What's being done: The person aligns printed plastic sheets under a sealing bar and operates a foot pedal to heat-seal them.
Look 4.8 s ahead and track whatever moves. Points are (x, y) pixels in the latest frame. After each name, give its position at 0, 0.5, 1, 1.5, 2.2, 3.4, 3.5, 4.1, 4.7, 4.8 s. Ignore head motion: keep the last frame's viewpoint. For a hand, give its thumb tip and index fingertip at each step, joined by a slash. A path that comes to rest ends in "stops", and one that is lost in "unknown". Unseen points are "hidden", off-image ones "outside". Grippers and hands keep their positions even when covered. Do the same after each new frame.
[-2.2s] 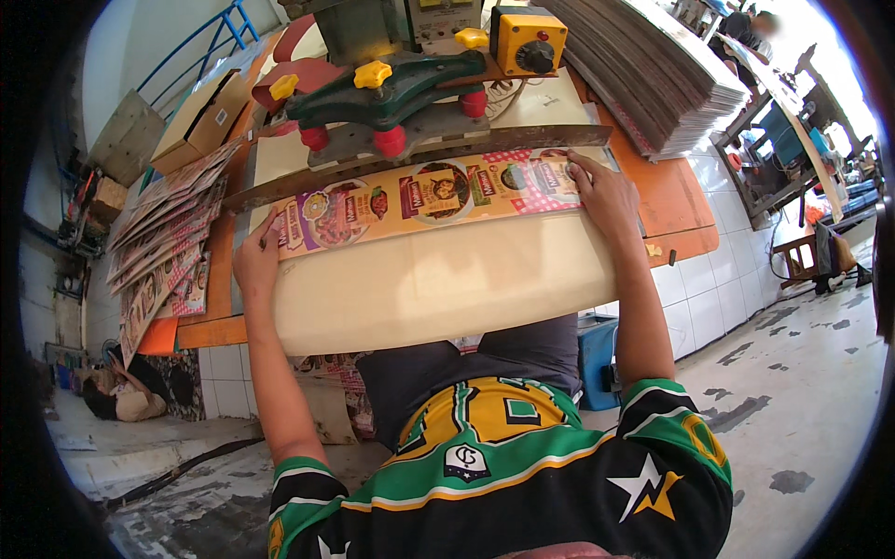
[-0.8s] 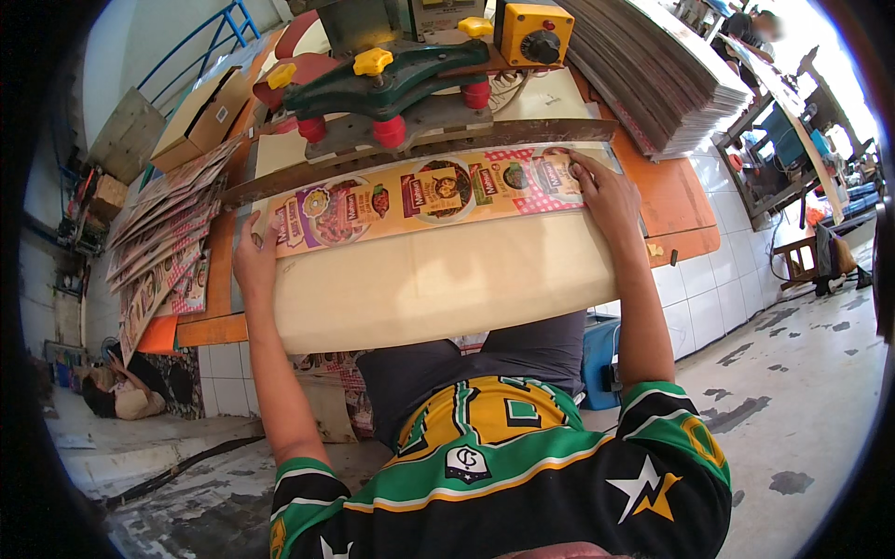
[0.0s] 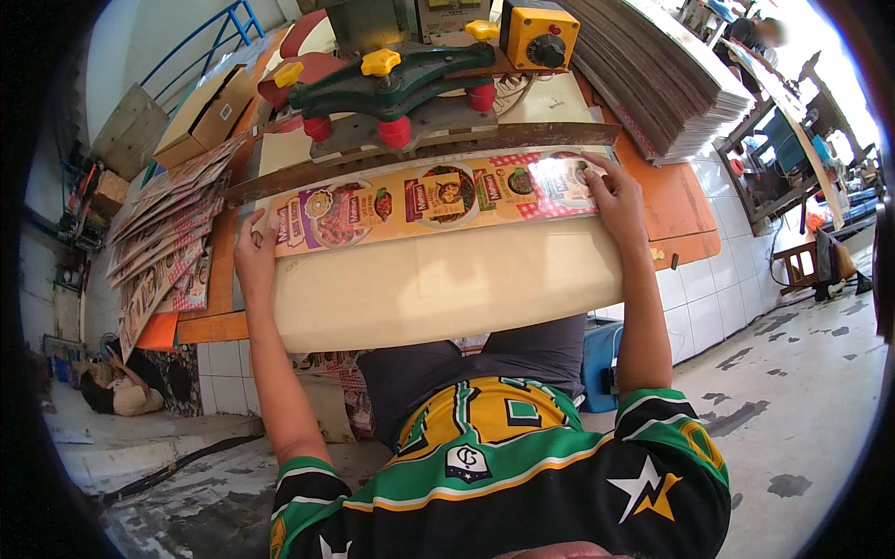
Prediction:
long printed plastic sheet: (431, 198) (433, 201) (437, 198) (434, 202) (435, 201) (431, 206) (430, 206) (438, 284) (437, 221) (435, 221)
left hand: (275, 220)/(263, 214) (259, 228)/(256, 214) (254, 231)/(236, 209) (249, 232)/(229, 209) (238, 234)/(237, 224) (218, 249)/(239, 234) (217, 249)/(239, 235) (210, 265)/(242, 270) (222, 263)/(237, 259) (219, 265)/(236, 257)
right hand: (587, 173)/(586, 154) (601, 177)/(608, 145) (613, 181)/(597, 170) (616, 183)/(602, 174) (614, 187)/(602, 182) (609, 192)/(589, 182) (607, 192)/(588, 181) (612, 216)/(588, 211) (627, 182)/(609, 173) (633, 178)/(615, 172)

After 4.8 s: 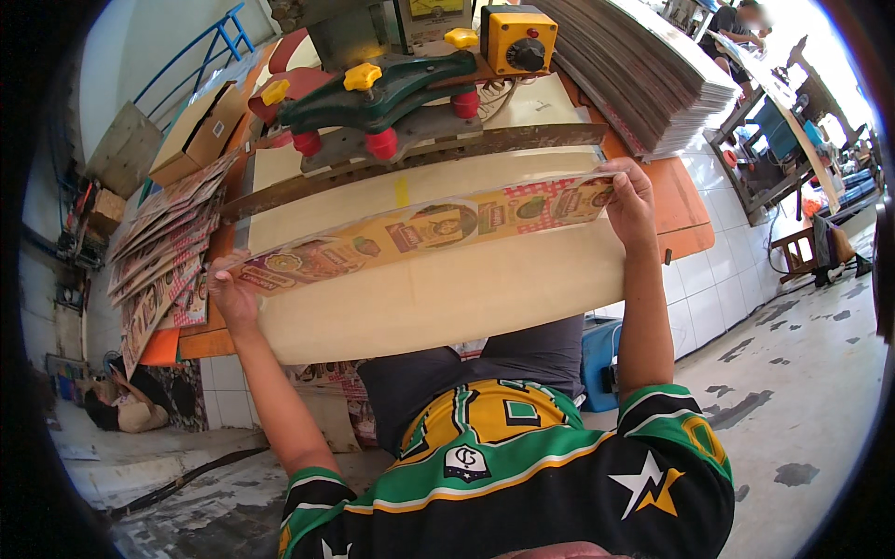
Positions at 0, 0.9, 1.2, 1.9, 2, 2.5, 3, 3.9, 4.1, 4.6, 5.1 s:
long printed plastic sheet: (427, 228) (367, 271) (345, 279) (352, 279) (352, 280) (352, 279) (352, 280) (350, 281) stops
left hand: (218, 278)/(234, 270) (349, 286)/(333, 256) (491, 287)/(485, 248) (505, 265)/(506, 257) (507, 263)/(507, 256) (510, 258)/(509, 254) (515, 270)/(501, 257) (517, 270)/(497, 258) (516, 272)/(499, 259) (516, 277)/(498, 266) (524, 285)/(497, 275)
right hand: (622, 175)/(603, 170) (501, 263)/(483, 249) (472, 275)/(456, 258) (476, 274)/(466, 274) (476, 272)/(467, 274) (474, 272)/(465, 274) (475, 279)/(457, 269) (476, 283)/(458, 274) (475, 284)/(459, 273) (474, 287)/(462, 282) (473, 290)/(462, 282)

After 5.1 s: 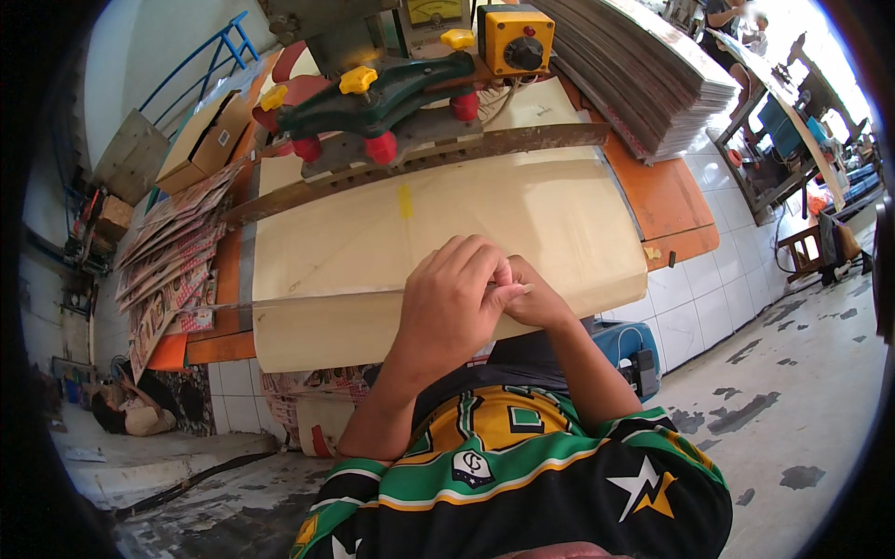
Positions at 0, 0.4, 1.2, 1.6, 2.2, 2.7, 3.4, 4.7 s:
left hand: (523, 290)/(496, 281) (516, 294)/(494, 283) (504, 272)/(513, 260) (508, 265)/(508, 260) (506, 261)/(507, 257) (508, 268)/(505, 257) (508, 264)/(506, 256) (510, 258)/(500, 257)

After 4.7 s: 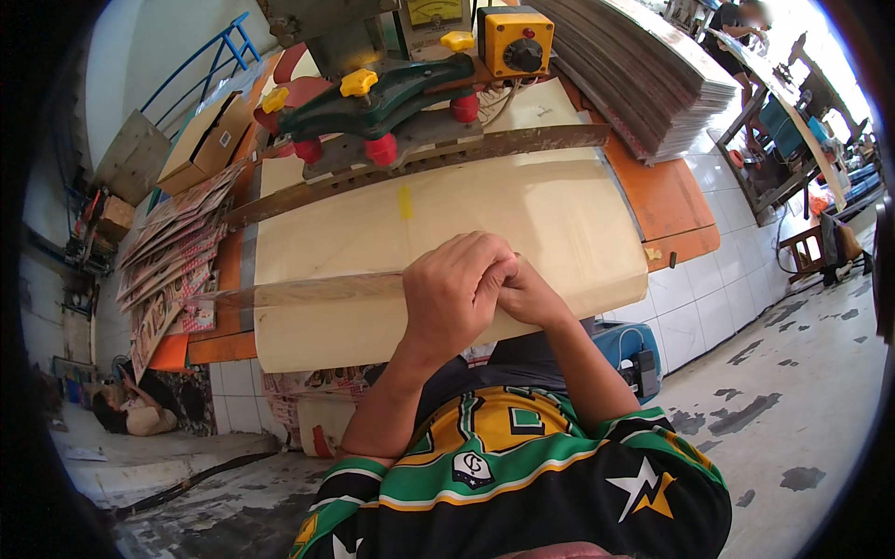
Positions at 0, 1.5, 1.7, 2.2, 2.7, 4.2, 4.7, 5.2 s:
long printed plastic sheet: (350, 288) (352, 284) (353, 283) (358, 281) (302, 298) (544, 201) (548, 205) (542, 240)
left hand: (511, 259)/(501, 259) (504, 241)/(493, 243) (500, 238)/(490, 241) (460, 219)/(457, 229) (356, 264)/(357, 276) (249, 298)/(249, 291) (354, 233)/(338, 197) (365, 262)/(354, 254)
right hand: (473, 282)/(464, 278) (468, 280)/(456, 269) (468, 282)/(457, 271) (462, 284)/(449, 270) (464, 305)/(442, 285) (709, 204)/(698, 194) stops

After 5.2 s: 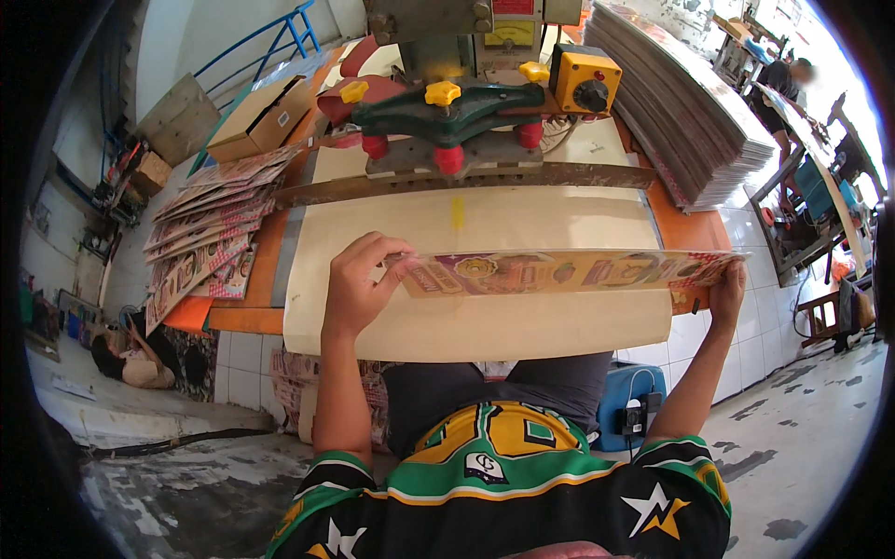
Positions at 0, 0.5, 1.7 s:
long printed plastic sheet: (580, 270) (546, 276) (455, 353)
left hand: (415, 262)/(405, 252) (373, 264)/(369, 254) (206, 322)/(220, 318)
right hand: (736, 263)/(725, 251) (711, 278)/(704, 267) (631, 372)/(616, 347)

